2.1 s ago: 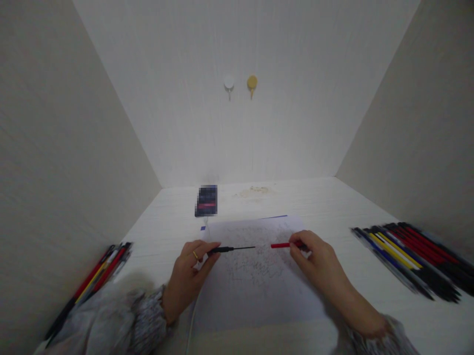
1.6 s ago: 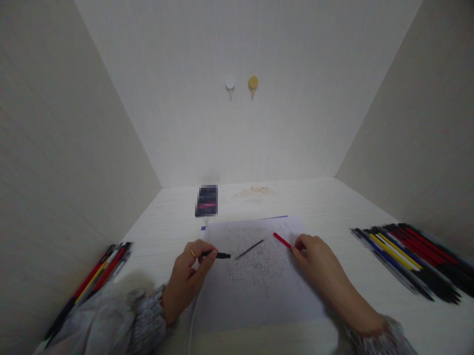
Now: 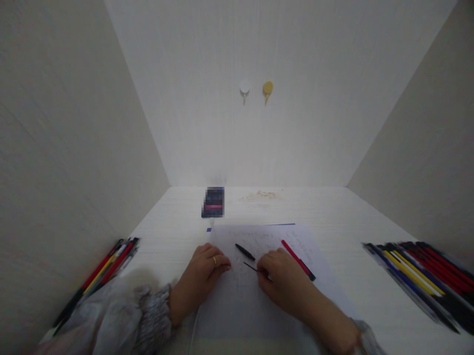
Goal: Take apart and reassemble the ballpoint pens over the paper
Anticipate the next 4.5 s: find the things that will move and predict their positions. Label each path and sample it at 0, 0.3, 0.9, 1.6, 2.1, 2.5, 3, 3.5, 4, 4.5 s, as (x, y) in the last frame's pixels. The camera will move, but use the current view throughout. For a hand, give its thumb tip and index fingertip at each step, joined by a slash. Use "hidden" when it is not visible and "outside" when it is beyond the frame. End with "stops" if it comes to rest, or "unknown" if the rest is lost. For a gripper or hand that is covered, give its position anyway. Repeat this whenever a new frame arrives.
red pen barrel: (298, 259) (298, 259) (298, 259) (298, 259) (298, 259) (298, 259) (287, 246) (285, 247) (289, 262) (289, 262)
black pen grip section: (245, 251) (245, 251) (244, 244) (230, 255) (228, 254) (227, 254) (227, 253) (227, 259) (226, 263) (224, 265)
thin ink refill: (255, 269) (265, 264) (271, 273) (277, 285) (272, 264) (273, 269) (273, 269) (273, 269) (273, 269) hidden
left hand: (230, 266)/(233, 268) (227, 268)/(239, 276) (237, 287)/(246, 285) (230, 276)/(241, 267) (227, 272)/(238, 268) (230, 273)/(239, 267) (230, 273)/(238, 267) (230, 273)/(235, 267) (226, 267)/(230, 273) (228, 270)/(230, 276)
right hand: (262, 272)/(261, 277) (272, 266)/(272, 271) (252, 249)/(250, 248) (261, 256)/(265, 263) (280, 273)/(279, 279) (281, 259)/(278, 258) (280, 258)/(278, 258) (291, 248)/(292, 255) (279, 253)/(278, 261) (268, 258)/(267, 262)

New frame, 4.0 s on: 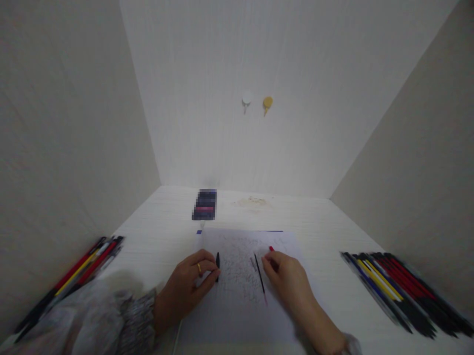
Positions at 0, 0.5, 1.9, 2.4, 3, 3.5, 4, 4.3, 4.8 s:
thin ink refill: (260, 275) hidden (259, 267) (237, 277) (234, 276) (232, 277) (229, 278) (237, 263) (235, 267)
small metal pen spring: (252, 263) (249, 264) hidden hidden hidden hidden hidden (231, 252) (229, 257)
left hand: (216, 271)/(219, 276) (217, 274)/(218, 280) (215, 261)/(214, 252) (215, 259)/(211, 247) (216, 262)/(213, 250) (219, 270)/(215, 250) (220, 274)/(217, 253) (222, 277)/(212, 272) (215, 276)/(214, 272)
right hand: (267, 258)/(265, 267) (255, 264)/(254, 267) (265, 273)/(263, 276) (247, 283)/(243, 288) (245, 285)/(240, 287) (240, 281)/(235, 284) (234, 283)/(232, 287) (240, 271)/(240, 275) (239, 273)/(238, 279)

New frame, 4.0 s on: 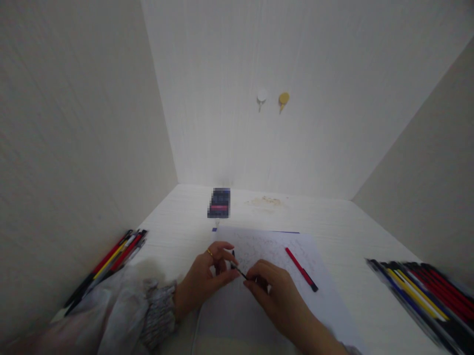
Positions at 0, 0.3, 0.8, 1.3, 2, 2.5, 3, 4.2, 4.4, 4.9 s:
red pen barrel: (301, 269) (301, 269) (301, 269) (301, 269) (301, 269) (301, 269) (301, 269) (301, 269) (301, 269) (292, 263)
black pen grip section: (233, 261) (232, 262) (235, 266) (225, 236) (228, 241) (231, 270) (233, 282) (224, 269) (223, 277) (220, 264)
thin ink refill: (245, 276) (254, 262) (252, 265) (248, 275) (245, 274) (251, 274) (248, 284) hidden hidden hidden
small metal pen spring: hidden (248, 250) (246, 255) (241, 262) (239, 264) hidden hidden hidden hidden hidden
left hand: (237, 271)/(233, 251) (238, 275)/(228, 268) (231, 273)/(230, 269) (227, 243)/(228, 244) (231, 249)/(234, 245) (240, 277)/(238, 270) (241, 290)/(250, 282) (239, 276)/(237, 272) (241, 288)/(231, 285) (239, 268)/(234, 272)
right hand: (251, 282)/(249, 285) (257, 270)/(257, 273) (256, 272)/(255, 278) (252, 281)/(251, 287) (250, 283)/(248, 289) (253, 274)/(254, 280) (247, 293)/(239, 281) (261, 277)/(258, 281) (246, 289)/(241, 291) (270, 259)/(272, 256)

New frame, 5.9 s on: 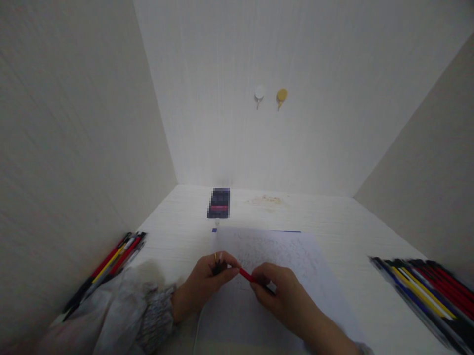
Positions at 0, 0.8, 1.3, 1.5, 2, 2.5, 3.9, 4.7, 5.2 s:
red pen barrel: (256, 282) (255, 283) (267, 263) (269, 263) (265, 263) (255, 270) (254, 284) (256, 278) (256, 277)
black pen grip section: (219, 268) (220, 268) (218, 258) (216, 260) (218, 261) (227, 267) (228, 273) (226, 269) (226, 268)
thin ink refill: hidden hidden (225, 252) (228, 256) (231, 258) (236, 268) hidden hidden hidden
left hand: (238, 269)/(238, 270) (239, 275)/(237, 272) (227, 254)/(228, 256) (227, 257)/(227, 260) (229, 260)/(228, 262) (232, 271)/(236, 269) (236, 277)/(236, 275) (232, 273)/(232, 266) (232, 274)/(231, 266)
right hand: (257, 286)/(253, 289) (254, 287)/(250, 290) (265, 266)/(260, 266) (268, 265)/(263, 263) (266, 267)/(260, 260) (258, 273)/(250, 270) (260, 279)/(253, 279) (256, 285)/(252, 268) (259, 285)/(254, 276)

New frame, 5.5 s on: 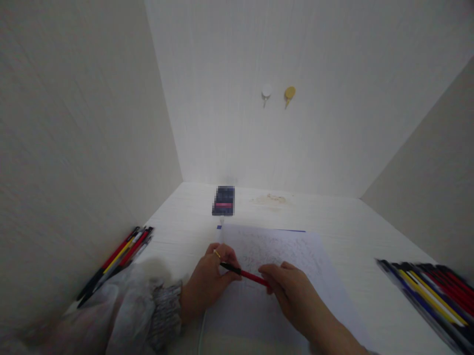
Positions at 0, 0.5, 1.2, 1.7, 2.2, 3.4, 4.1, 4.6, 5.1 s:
red pen barrel: (261, 281) (263, 276) (266, 277) (264, 267) (352, 259) (362, 268) (313, 258) (311, 272) (310, 273)
black pen grip section: (231, 268) (230, 266) (230, 267) (230, 271) (317, 282) (319, 283) (273, 242) (277, 270) (281, 270)
left hand: (236, 274)/(235, 264) (236, 272)/(233, 259) (235, 272)/(233, 264) (240, 277)/(234, 268) (242, 281)/(244, 282) (252, 325)/(254, 295) stops
right hand: (268, 278)/(258, 274) (267, 279)/(260, 271) (266, 281)/(263, 278) (266, 270)/(264, 269) (371, 243)/(357, 255) (377, 249)/(365, 256) (304, 251)/(293, 251) (280, 261)/(280, 269) (283, 262)/(286, 276)

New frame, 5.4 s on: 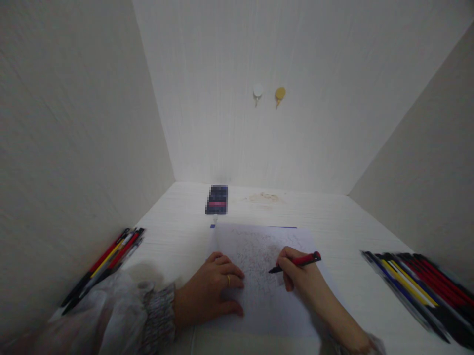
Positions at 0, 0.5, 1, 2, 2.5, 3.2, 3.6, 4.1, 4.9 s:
red pen barrel: (301, 260) (326, 261) (342, 251) (320, 247) (372, 266) stops
black pen grip section: (276, 269) (283, 237) (295, 254) hidden hidden (390, 289) hidden hidden hidden
gray ballpoint pen: hidden hidden hidden hidden hidden (111, 267) (111, 267) (142, 238) (235, 280)
left hand: (245, 321)/(248, 290) (244, 321)/(248, 291) (244, 321)/(247, 291) (243, 314)/(248, 291) (243, 314)/(248, 292) (240, 294)/(242, 285) (165, 253)/(175, 236) (147, 253)/(152, 247) (243, 275)/(246, 277)
right hand: (279, 257)/(281, 269) (302, 237)/(290, 233) (380, 244)/(342, 255) (327, 260)/(321, 253) (388, 277)/(383, 273) (306, 258)/(305, 258) (302, 265)/(302, 263) (298, 265)/(298, 265) (247, 293)/(239, 272)

